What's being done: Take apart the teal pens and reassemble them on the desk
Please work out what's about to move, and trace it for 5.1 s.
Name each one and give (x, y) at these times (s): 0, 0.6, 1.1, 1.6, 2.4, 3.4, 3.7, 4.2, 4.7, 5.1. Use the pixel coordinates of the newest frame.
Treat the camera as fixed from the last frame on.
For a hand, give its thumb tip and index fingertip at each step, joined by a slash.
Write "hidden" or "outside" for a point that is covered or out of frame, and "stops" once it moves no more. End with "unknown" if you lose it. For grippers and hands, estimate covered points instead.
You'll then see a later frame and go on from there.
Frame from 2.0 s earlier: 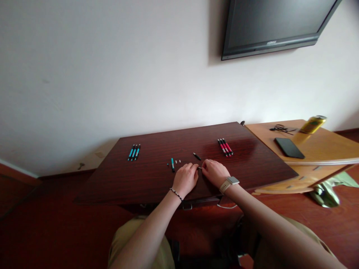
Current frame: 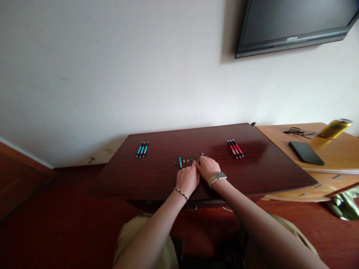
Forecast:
black pen grip section: (206, 157) (206, 157) (206, 157) (205, 156) (204, 156) (205, 158) (205, 157) (200, 159) (200, 164) (203, 164)
silver pen tip cone: (203, 154) (203, 154) (203, 154) (202, 154) (202, 154) (202, 154) (202, 153) (195, 156) (195, 164) (198, 166)
left hand: (197, 169)/(196, 164) (195, 170)/(195, 161) (196, 170)/(195, 162) (196, 173)/(197, 171) (196, 171)/(197, 165) (195, 171)/(194, 168) (195, 171)/(195, 169) (195, 169)/(195, 167) (193, 163)/(195, 164) (198, 166)/(198, 167)
right hand: (198, 162)/(200, 164) (204, 167)/(206, 170) (206, 166)/(209, 169) (197, 160)/(200, 163) (203, 157)/(206, 161) (209, 159)/(212, 160) (208, 160)/(211, 160) (205, 160)/(206, 161) (203, 167)/(204, 166) (206, 162)/(206, 164)

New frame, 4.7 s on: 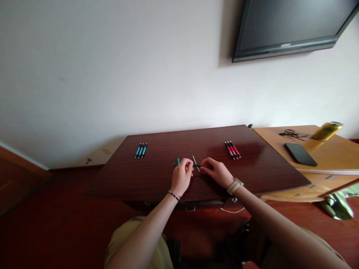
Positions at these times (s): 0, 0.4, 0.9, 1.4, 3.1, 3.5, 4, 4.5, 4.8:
left hand: (192, 164)/(193, 165) (196, 167)/(197, 169) (194, 165)/(193, 175) stops
right hand: (201, 168)/(202, 167) (204, 163)/(204, 166) (202, 163)/(208, 176) (202, 164)/(208, 175) (202, 170)/(203, 174) (201, 170)/(202, 175) (201, 171)/(199, 170) (200, 171)/(200, 174) (200, 171)/(202, 176)

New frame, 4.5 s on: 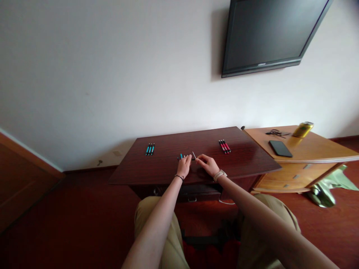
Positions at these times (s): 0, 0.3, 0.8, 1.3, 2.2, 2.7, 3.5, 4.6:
right hand: (197, 160)/(198, 163) (198, 159)/(199, 164) (197, 160)/(197, 159) (197, 161)/(197, 157) (198, 161)/(196, 159) (200, 159)/(199, 157) (201, 156)/(204, 157) (200, 157)/(199, 155)

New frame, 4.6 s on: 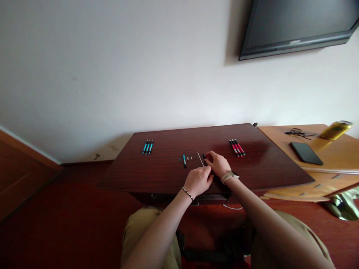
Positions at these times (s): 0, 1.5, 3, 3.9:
silver pen tip cone: hidden (201, 167) (209, 155) (208, 155)
left hand: (212, 176)/(210, 175) (199, 174)/(201, 172) (202, 174)/(205, 172) (203, 174)/(205, 172)
right hand: (207, 160)/(206, 157) (203, 173)/(203, 171) (212, 156)/(209, 152) (211, 160)/(210, 158)

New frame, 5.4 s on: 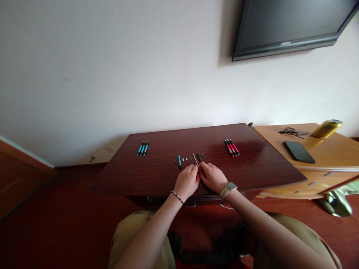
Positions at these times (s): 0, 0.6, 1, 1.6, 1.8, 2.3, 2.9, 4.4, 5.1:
black pen grip section: (199, 158) (199, 158) (199, 158) (199, 158) (199, 158) (199, 158) (197, 157) (199, 165) (198, 164)
right hand: (203, 172)/(201, 172) (203, 172)/(201, 172) (203, 172)/(201, 172) (203, 172)/(201, 172) (203, 172)/(201, 172) (202, 159)/(199, 152) (199, 160)/(195, 155) (202, 169)/(196, 163) (201, 167)/(195, 164)

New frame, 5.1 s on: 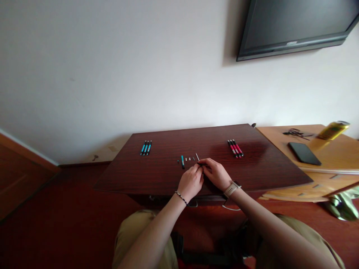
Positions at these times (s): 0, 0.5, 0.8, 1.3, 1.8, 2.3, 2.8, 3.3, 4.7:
left hand: (202, 174)/(204, 171) (202, 175)/(204, 171) (202, 174)/(205, 171) (202, 174)/(205, 170) (199, 171)/(202, 169) (197, 167)/(198, 165) (197, 165)/(198, 165) (199, 165)/(199, 165) (194, 161)/(194, 162)

